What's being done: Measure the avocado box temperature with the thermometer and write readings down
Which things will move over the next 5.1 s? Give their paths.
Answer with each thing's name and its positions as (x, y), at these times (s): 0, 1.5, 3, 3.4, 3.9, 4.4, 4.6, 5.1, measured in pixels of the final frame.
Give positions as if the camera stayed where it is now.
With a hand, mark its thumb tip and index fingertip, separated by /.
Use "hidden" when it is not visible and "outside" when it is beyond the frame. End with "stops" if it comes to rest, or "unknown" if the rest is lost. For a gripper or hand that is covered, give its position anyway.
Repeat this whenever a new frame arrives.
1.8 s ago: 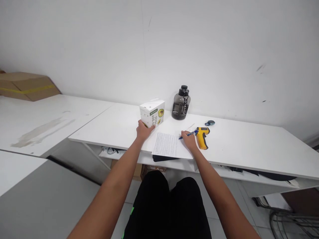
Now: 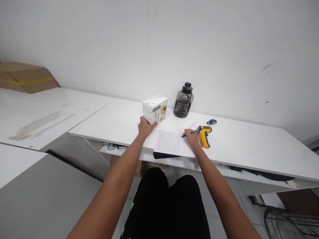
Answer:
yellow infrared thermometer: (204, 134) (204, 134) (204, 134) (204, 134) (204, 134) (204, 134) (204, 134) (206, 143)
blue pen: (190, 133) (194, 133) (184, 135) (181, 134) (183, 132) (179, 136) (183, 136) (183, 136)
right hand: (186, 130)/(185, 135) (190, 128)/(188, 134) (182, 132)/(181, 128) (184, 133)/(180, 128) (185, 131)/(183, 127) (184, 134)/(178, 128) (192, 129)/(190, 124) (204, 145)/(203, 143)

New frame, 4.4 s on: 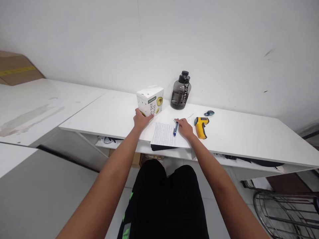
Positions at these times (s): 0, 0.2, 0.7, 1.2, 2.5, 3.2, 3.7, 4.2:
white avocado meal box: (150, 101) (150, 102) (147, 102) (162, 178) (173, 192) (147, 142) (146, 109) (149, 107)
yellow infrared thermometer: (201, 126) (201, 126) (203, 134) outside hidden outside (264, 208) (210, 176)
left hand: (153, 115)/(142, 110) (153, 115)/(142, 110) (150, 112)/(142, 109) (146, 198)/(143, 173) (159, 226)/(150, 182) (144, 158)/(134, 153) (150, 123)/(137, 115) (150, 121)/(135, 112)
right hand: (180, 125)/(175, 119) (188, 120)/(187, 116) (200, 135)/(199, 134) outside outside/(211, 219) (226, 215)/(212, 190) (230, 193)/(216, 180) (206, 176)/(208, 166)

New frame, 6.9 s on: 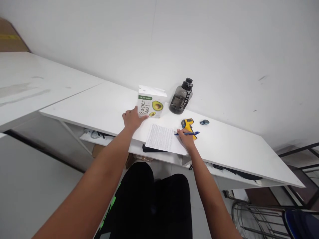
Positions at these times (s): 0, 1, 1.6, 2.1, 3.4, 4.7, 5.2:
white avocado meal box: (152, 102) (152, 103) (152, 102) (152, 102) (152, 102) (151, 103) (137, 123)
blue pen: (187, 133) (187, 133) (188, 133) (188, 133) (185, 135) (165, 122) (165, 122)
left hand: (149, 116)/(140, 109) (149, 116)/(140, 110) (149, 116)/(140, 110) (149, 116)/(140, 111) (149, 116)/(140, 111) (149, 114)/(126, 99) unknown
right hand: (178, 129)/(180, 136) (178, 130)/(181, 138) (178, 130)/(181, 137) (178, 130)/(181, 136) (178, 130)/(178, 127) (186, 129)/(184, 124) (183, 127)/(190, 122)

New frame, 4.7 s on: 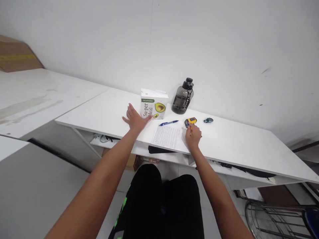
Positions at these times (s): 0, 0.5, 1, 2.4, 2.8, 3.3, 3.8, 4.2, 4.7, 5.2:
white avocado meal box: (154, 105) (142, 125) (119, 166) (160, 215) (158, 212) (147, 133) (146, 104) (147, 102) stops
yellow infrared thermometer: (190, 123) (190, 122) (206, 136) outside outside (198, 218) (197, 152) (196, 125) stops
right hand: (190, 128)/(188, 123) (186, 126)/(193, 121) (203, 150)/(207, 135) outside outside (195, 231)/(197, 207) unknown

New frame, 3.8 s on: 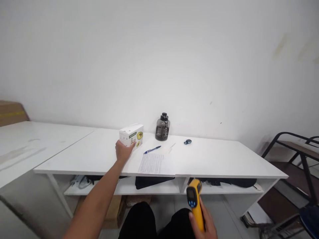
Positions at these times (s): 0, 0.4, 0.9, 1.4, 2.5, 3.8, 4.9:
yellow infrared thermometer: (180, 171) (178, 148) (179, 150) (179, 148) (178, 147) (180, 148) (178, 150)
blue pen: (152, 150) (152, 150) (152, 150) (152, 150) (152, 150) (152, 150) (174, 155)

